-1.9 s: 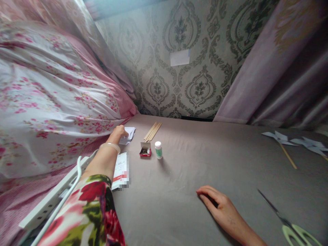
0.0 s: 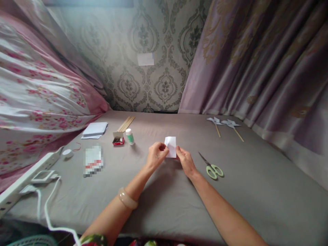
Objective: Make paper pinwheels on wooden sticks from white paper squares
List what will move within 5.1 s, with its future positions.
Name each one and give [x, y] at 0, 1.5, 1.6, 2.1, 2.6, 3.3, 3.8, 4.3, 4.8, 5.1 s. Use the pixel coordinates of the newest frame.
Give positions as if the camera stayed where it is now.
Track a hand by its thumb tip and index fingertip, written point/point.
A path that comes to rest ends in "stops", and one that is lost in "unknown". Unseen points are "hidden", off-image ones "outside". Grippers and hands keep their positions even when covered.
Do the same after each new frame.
white paper square: [171, 147] [175, 148] [176, 147] [172, 149] [170, 146] [165, 139] [173, 132] stops
green-handled scissors: [210, 165] [210, 165] [210, 165] [210, 165] [210, 165] [209, 163] [192, 145] [185, 156] stops
left hand: [167, 149]/[167, 150] [170, 148]/[168, 152] [168, 146]/[166, 151] [174, 153]/[173, 152] [172, 152]/[168, 155] [169, 147]/[164, 148] [178, 137]/[173, 140] [176, 138]/[174, 140] stops
right hand: [175, 147]/[170, 150] [175, 149]/[176, 147] [176, 149]/[176, 147] [180, 152]/[173, 150] [193, 148]/[189, 146] [207, 167]/[216, 175] [190, 142]/[189, 152] [179, 158]/[183, 165] stops

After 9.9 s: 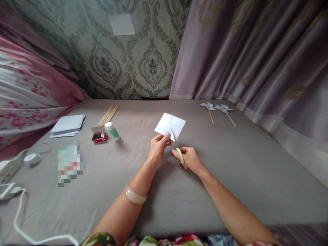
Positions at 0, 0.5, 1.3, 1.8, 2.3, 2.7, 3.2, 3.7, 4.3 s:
white paper square: [170, 126] [165, 125] [176, 141] [181, 138] [185, 134] [185, 134] [175, 130] [162, 120] [163, 120]
green-handled scissors: [177, 147] [179, 148] [196, 137] [197, 138] [203, 137] [202, 138] [195, 140] [178, 150] [174, 154]
left hand: [172, 134]/[170, 138] [166, 131]/[164, 135] [168, 142]/[168, 145] [173, 136]/[170, 139] [185, 146]/[179, 148] [184, 146]/[180, 147] [176, 140]/[173, 142] [165, 132]/[162, 137] [166, 133]/[162, 137]
right hand: [170, 150]/[177, 158] [172, 150]/[177, 156] [187, 140]/[189, 144] [186, 141]/[190, 144] [191, 139]/[194, 142] [189, 139]/[193, 142] [185, 140]/[188, 144] [174, 151]/[173, 159] [167, 158]/[173, 164]

